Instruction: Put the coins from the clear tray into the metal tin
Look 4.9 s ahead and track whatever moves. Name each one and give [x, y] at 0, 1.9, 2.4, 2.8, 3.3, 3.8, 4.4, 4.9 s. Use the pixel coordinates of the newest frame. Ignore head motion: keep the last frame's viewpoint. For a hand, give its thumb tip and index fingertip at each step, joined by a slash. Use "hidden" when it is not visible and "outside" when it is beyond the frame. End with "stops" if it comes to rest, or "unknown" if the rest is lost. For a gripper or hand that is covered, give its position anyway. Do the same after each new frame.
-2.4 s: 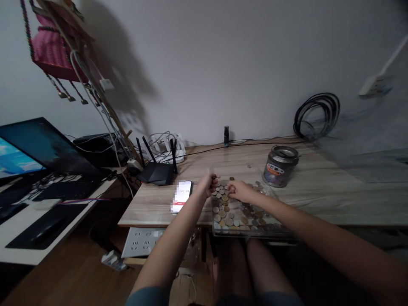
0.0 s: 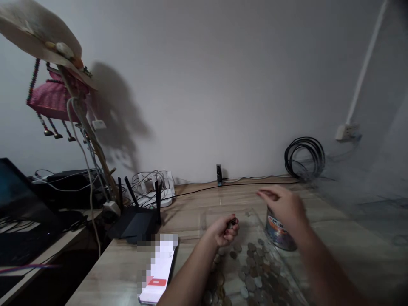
left hand: [235, 216]/[235, 221] [237, 224]/[240, 220] [242, 217]/[242, 222] [242, 223]/[242, 224] [243, 216]/[237, 222] [235, 220]/[240, 220] [240, 220]/[241, 212] [239, 228]/[243, 220]

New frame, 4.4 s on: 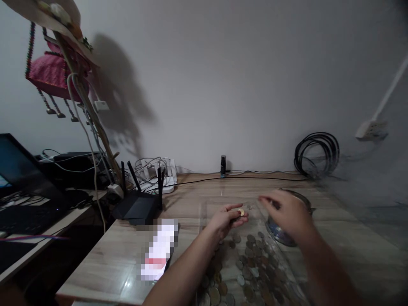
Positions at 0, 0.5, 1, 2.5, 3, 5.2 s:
handful of coins: [238, 214] [235, 218] [234, 219] [235, 223] hidden hidden
left hand: [242, 212]/[244, 205] [240, 220]/[245, 212] [240, 218]/[243, 212] [242, 221]/[247, 213] [247, 227]/[254, 213] [239, 224]/[245, 210]
right hand: [264, 199]/[259, 200] [288, 194]/[286, 198] [292, 203]/[292, 204] [293, 195]/[293, 199] [241, 220]/[238, 223] [283, 190]/[284, 196]

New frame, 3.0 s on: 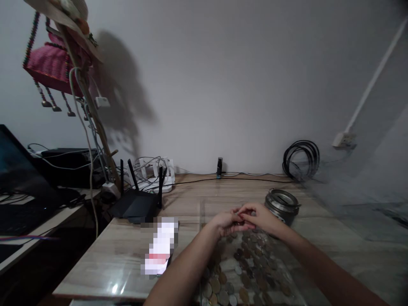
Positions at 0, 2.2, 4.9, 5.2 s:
left hand: [245, 222]/[250, 210] [237, 220]/[242, 208] unknown
right hand: [240, 216]/[236, 219] [275, 189]/[277, 195] [245, 234]/[242, 236] [259, 279]/[243, 248]

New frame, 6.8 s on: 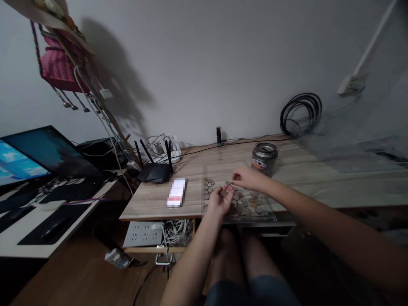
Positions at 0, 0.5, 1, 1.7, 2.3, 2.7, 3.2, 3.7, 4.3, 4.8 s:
handful of coins: [223, 193] [221, 196] [220, 197] [208, 194] [217, 197] [213, 197] [213, 198] [214, 198] [215, 197] [218, 192]
left hand: [223, 187]/[225, 184] [221, 190]/[223, 187] [220, 190]/[222, 187] [206, 185]/[205, 185] [215, 191]/[217, 188] [211, 187]/[210, 191] [212, 189]/[212, 191] [212, 189]/[212, 191] [212, 190]/[213, 190] [216, 186]/[221, 182]
right hand: [233, 191]/[233, 190] [246, 216]/[240, 211] [234, 208]/[237, 206] [230, 217]/[224, 210] [221, 188]/[220, 189] [235, 215]/[231, 213] [234, 210]/[232, 211] [250, 217]/[244, 217] [259, 214]/[259, 217] [220, 186]/[221, 188]

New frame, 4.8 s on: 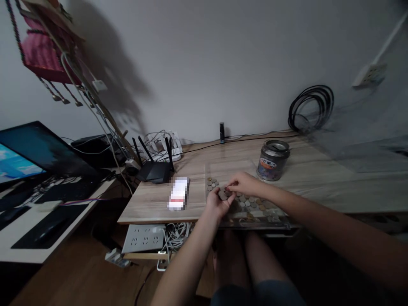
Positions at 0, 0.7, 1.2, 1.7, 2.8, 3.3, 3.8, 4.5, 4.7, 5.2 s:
handful of coins: [223, 195] [230, 168] [226, 173] [232, 173] [230, 172] [230, 170] [225, 171] [230, 178] [233, 171] [229, 171]
left hand: [221, 188]/[226, 184] [233, 152]/[234, 166] [229, 163]/[233, 169] [238, 161]/[238, 172] [235, 159]/[235, 170] [233, 155]/[234, 168] [226, 166]/[231, 164] [241, 171]/[244, 173] [240, 164]/[241, 173] [233, 162]/[239, 167]
right hand: [227, 188]/[227, 190] [254, 144]/[251, 147] [273, 142]/[270, 143] [234, 162]/[234, 170] [272, 140]/[272, 142] [237, 157]/[233, 159] unknown

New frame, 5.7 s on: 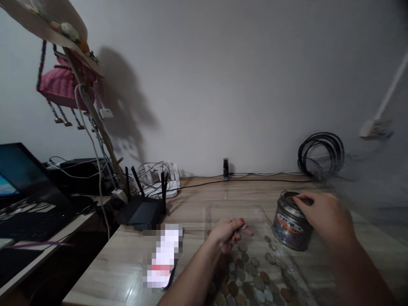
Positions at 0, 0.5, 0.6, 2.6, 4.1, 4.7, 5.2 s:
handful of coins: [237, 232] [237, 231] [235, 231] [239, 229] [241, 222] [237, 229] [239, 223]
left hand: [246, 217]/[245, 228] [241, 215]/[245, 226] [243, 221]/[247, 226] [242, 220]/[250, 226] [246, 216]/[246, 226] [242, 226]/[246, 221] [245, 216]/[242, 223]
right hand: [290, 195]/[289, 199] [257, 209]/[257, 217] [288, 197]/[289, 203] [245, 217]/[247, 226] [278, 199]/[275, 199] [300, 198]/[298, 198] unknown

